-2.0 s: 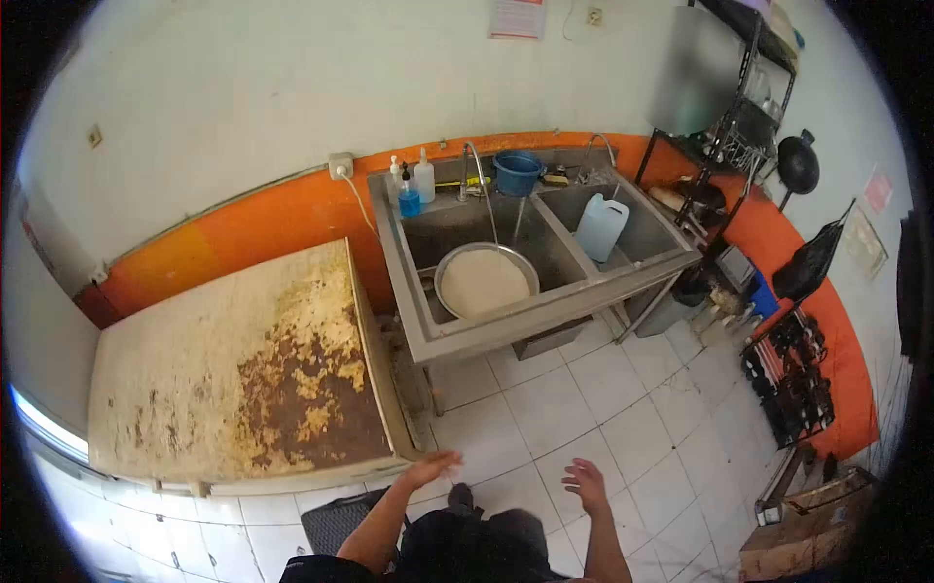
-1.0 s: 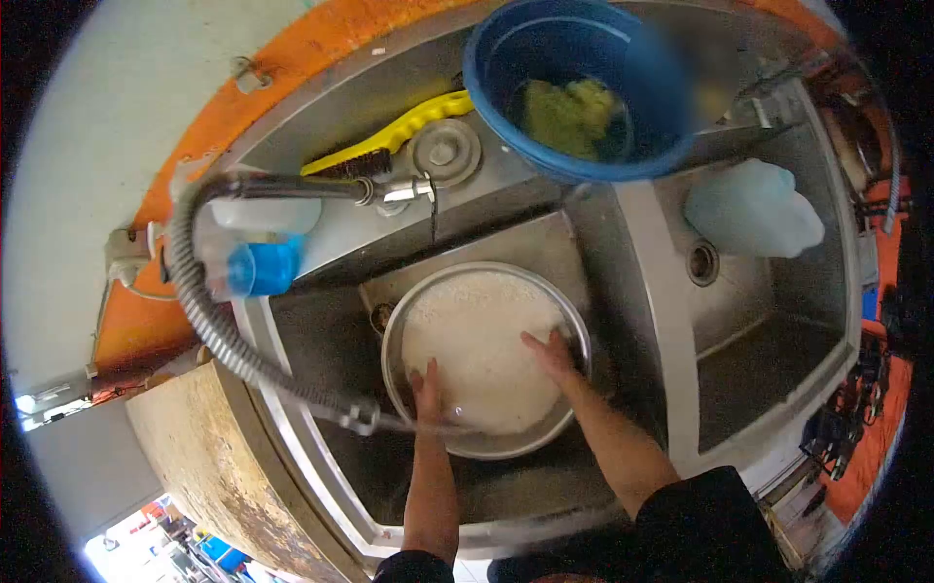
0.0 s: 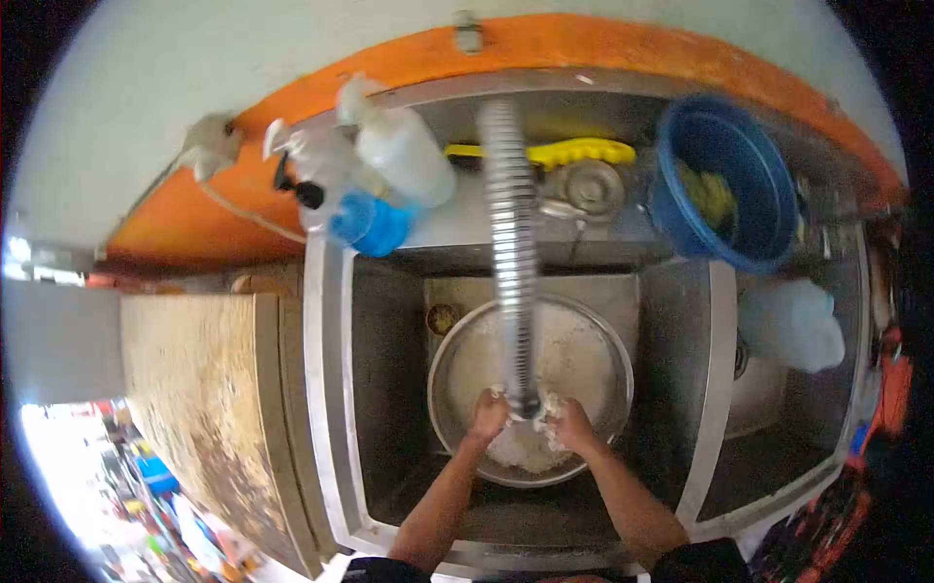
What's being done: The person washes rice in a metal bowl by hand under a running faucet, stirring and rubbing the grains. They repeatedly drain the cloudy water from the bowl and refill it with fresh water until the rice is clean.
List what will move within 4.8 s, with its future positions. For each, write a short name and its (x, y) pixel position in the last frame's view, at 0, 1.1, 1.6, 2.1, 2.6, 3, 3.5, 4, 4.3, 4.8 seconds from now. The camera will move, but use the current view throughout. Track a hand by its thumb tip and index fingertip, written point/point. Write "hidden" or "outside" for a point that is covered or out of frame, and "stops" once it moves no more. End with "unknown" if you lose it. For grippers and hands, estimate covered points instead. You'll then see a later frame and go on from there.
white rice: (531, 408) (515, 404) (532, 397) (548, 388) (545, 394) (542, 392) (535, 388) (534, 391) (529, 397) (529, 408)
left hand: (508, 391)/(510, 390) (509, 391)/(513, 380) (529, 439)/(523, 404) (528, 386)/(523, 382) (546, 389)/(548, 382) (533, 413)/(527, 399) (507, 344)/(511, 344) (538, 367)/(538, 347) (513, 412)/(517, 392) (513, 388)/(521, 383)
right hand: (548, 418)/(549, 395) (531, 401)/(548, 369) (550, 374)/(556, 361) (593, 399)/(591, 383) (574, 375)/(572, 377) (585, 401)/(587, 391) (572, 343)/(587, 351) (562, 369)/(556, 369) (577, 395)/(571, 381) (565, 385)/(548, 391)

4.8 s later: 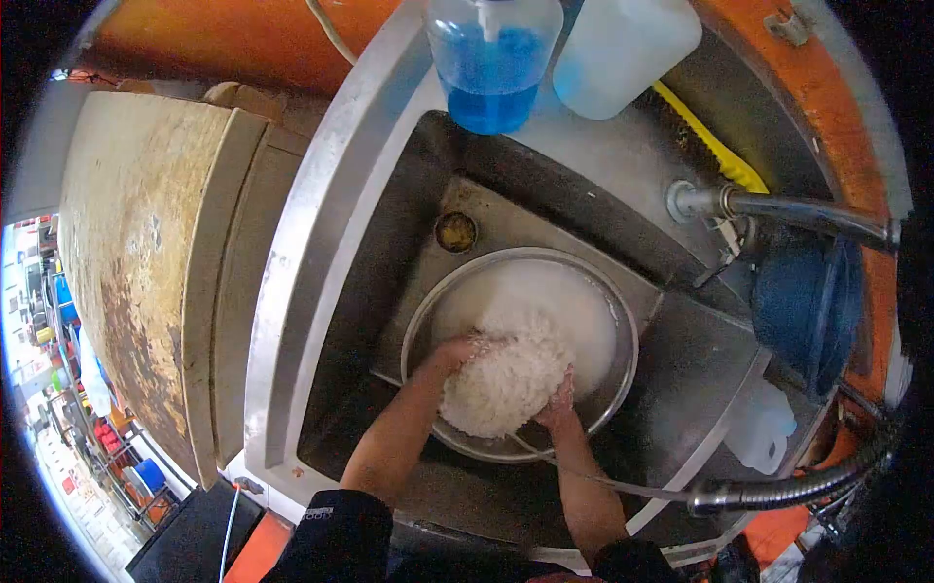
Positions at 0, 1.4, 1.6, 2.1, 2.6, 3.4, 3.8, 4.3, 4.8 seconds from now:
white rice: (509, 373) (532, 357) (537, 360) (512, 373) (524, 379) (527, 348) (534, 363) (526, 358) (534, 346)
left hand: (508, 348)/(511, 342) (541, 322)/(540, 308) (540, 359)/(547, 335) (476, 371)/(478, 357) (518, 366)/(523, 345) (533, 306)/(515, 310) (547, 352)/(549, 331) (538, 317)/(506, 279) (558, 316)/(556, 304)
right hand: (557, 367)/(532, 362) (570, 332)/(560, 329) (574, 357)/(567, 352) (558, 396)/(534, 385) (555, 397)/(541, 386) (571, 342)/(569, 346) (554, 374)/(560, 359) (591, 350)/(600, 337) (559, 342)/(562, 324)

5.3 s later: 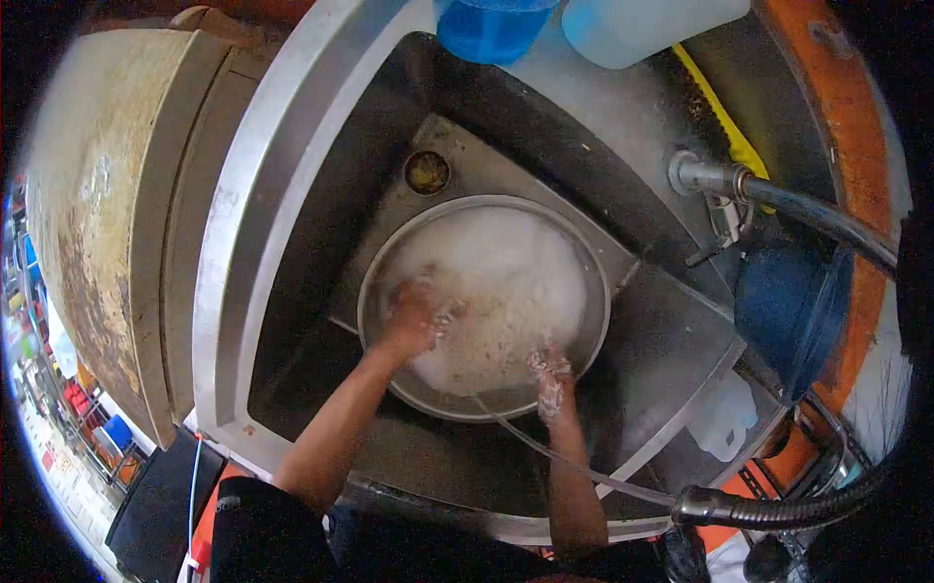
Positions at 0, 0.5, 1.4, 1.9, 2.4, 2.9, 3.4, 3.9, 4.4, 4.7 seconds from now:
white rice: (492, 315) (485, 328) (484, 310) (497, 331) (492, 306) (490, 313) (486, 317) (476, 337) (502, 326) (490, 312)
left hand: (453, 311)/(452, 279) (479, 312)/(477, 307) (456, 315)/(468, 311) (485, 348)/(495, 315) (482, 286)/(470, 255) (514, 293)/(514, 276) (453, 322)/(447, 293) (466, 321)/(469, 309) (500, 359)/(510, 319) (479, 271)/(467, 251)
right hand: (535, 357)/(538, 342) (528, 321)/(504, 321) (514, 334)/(501, 334) (545, 336)/(527, 326) (556, 318)/(568, 304) (538, 316)/(528, 301) (544, 365)/(542, 344) (519, 330)/(495, 326) (539, 368)/(545, 334) (552, 318)/(548, 312)

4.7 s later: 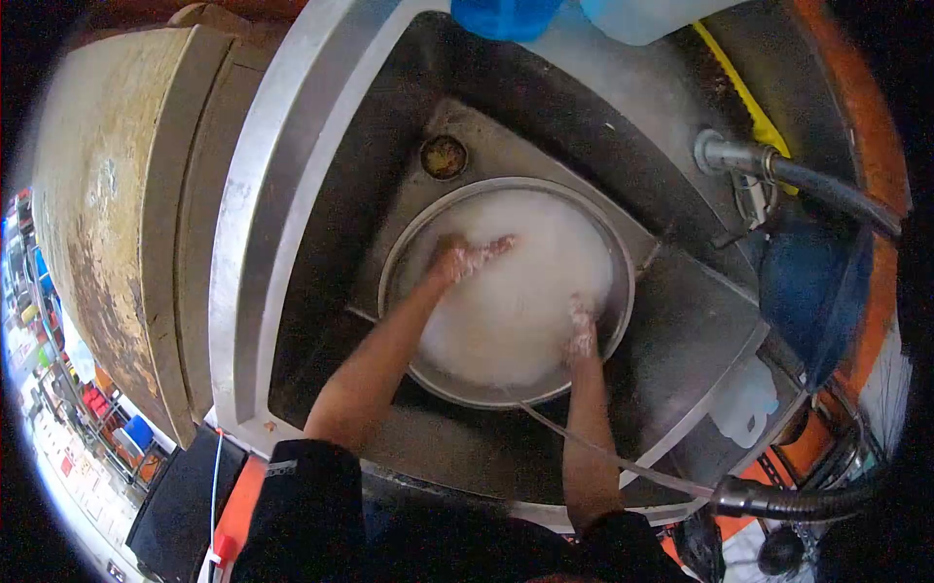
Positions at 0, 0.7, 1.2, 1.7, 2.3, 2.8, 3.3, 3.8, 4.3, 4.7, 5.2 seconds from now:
white rice: (512, 297) (524, 314) (504, 307) (514, 325) (512, 293) (525, 296) (507, 307) (512, 325) (518, 306) (511, 294) (525, 304)
left hand: (502, 256)/(487, 237) (548, 331)/(538, 310) (486, 315)/(485, 301) (508, 301)/(518, 304) (515, 252)/(510, 241) (540, 280)/(542, 274) (457, 288)/(463, 288) (526, 300)/(524, 282) (509, 388)/(512, 325) (528, 260)/(513, 262) (557, 323)/(545, 309)
right hand: (575, 303)/(570, 297) (567, 328)/(555, 315) (536, 335)/(513, 322) (547, 328)/(533, 316) (566, 291)/(564, 288) (558, 292)/(540, 289) (548, 339)/(544, 327) (548, 312)/(527, 310) (555, 376)/(569, 333) (568, 282)/(555, 290) (542, 331)/(544, 308)

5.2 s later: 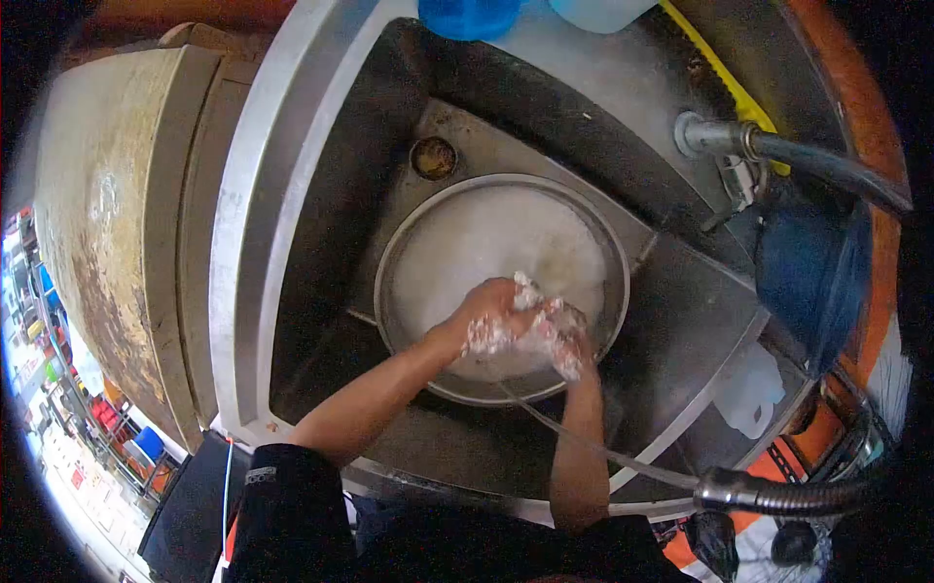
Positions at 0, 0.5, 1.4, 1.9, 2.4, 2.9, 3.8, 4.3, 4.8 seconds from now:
white rice: (518, 300) (500, 297) (517, 280) (524, 294) (517, 298) (526, 328) (512, 305) stops
left hand: (548, 317)/(537, 304) (459, 295)/(459, 287) (541, 307)/(539, 287) (538, 258)/(528, 247) (537, 280)/(532, 261) (525, 346)/(530, 303) (509, 322)/(509, 290) (507, 352)/(506, 327) (529, 359)/(532, 343)
right hand: (537, 326)/(540, 304) (547, 327)/(530, 310) (510, 282)/(512, 270) (580, 288)/(584, 277) (564, 297)/(553, 291) (571, 335)/(549, 315) (534, 331)/(548, 299) (543, 340)/(550, 331) (546, 391)/(546, 377)

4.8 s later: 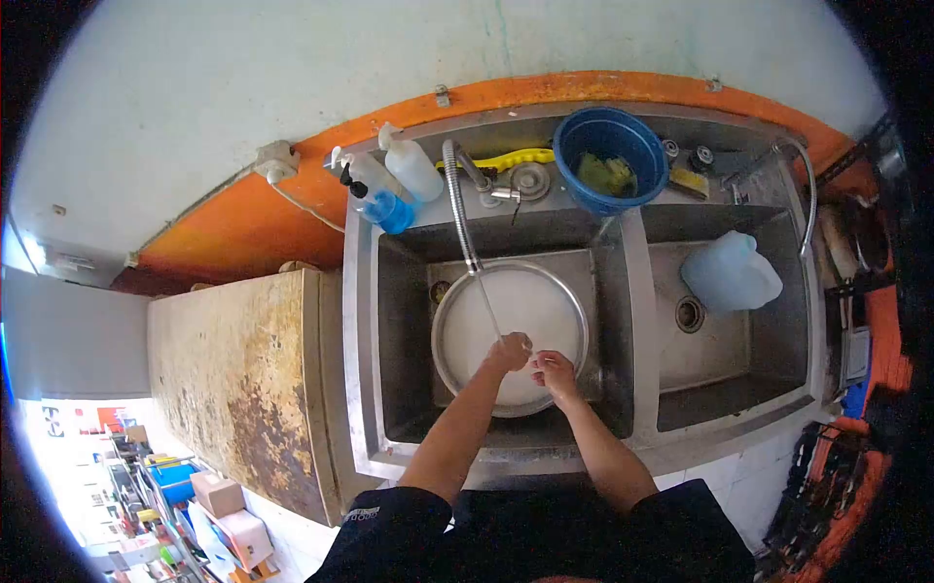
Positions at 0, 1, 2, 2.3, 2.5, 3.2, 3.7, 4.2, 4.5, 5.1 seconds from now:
round metal bowl: (509, 338) (509, 338) (509, 338) (509, 338) (509, 338) (509, 338) (512, 339) (510, 346) (507, 350) (504, 356)
white rice: (509, 332) (509, 332) (509, 332) (509, 332) (509, 332) (509, 338) (512, 339) (509, 347) (507, 351) (504, 358)
left hand: (527, 354)/(526, 346) (501, 373)/(496, 376) (513, 358)/(518, 361) (529, 333)/(522, 340) (514, 340)/(507, 343) (465, 383)/(455, 380) (462, 385)/(468, 390) (458, 396)/(455, 395) (456, 401)/(452, 408) (448, 408)/(451, 412)
right hand: (537, 359)/(537, 354) (513, 364)/(516, 368) (508, 288)/(511, 271) (513, 222)/(509, 210) (503, 215)/(510, 207) (559, 367)/(585, 353) (561, 371)/(565, 368) (560, 376)/(564, 378) (559, 382)/(561, 382) (561, 385)/(557, 389)

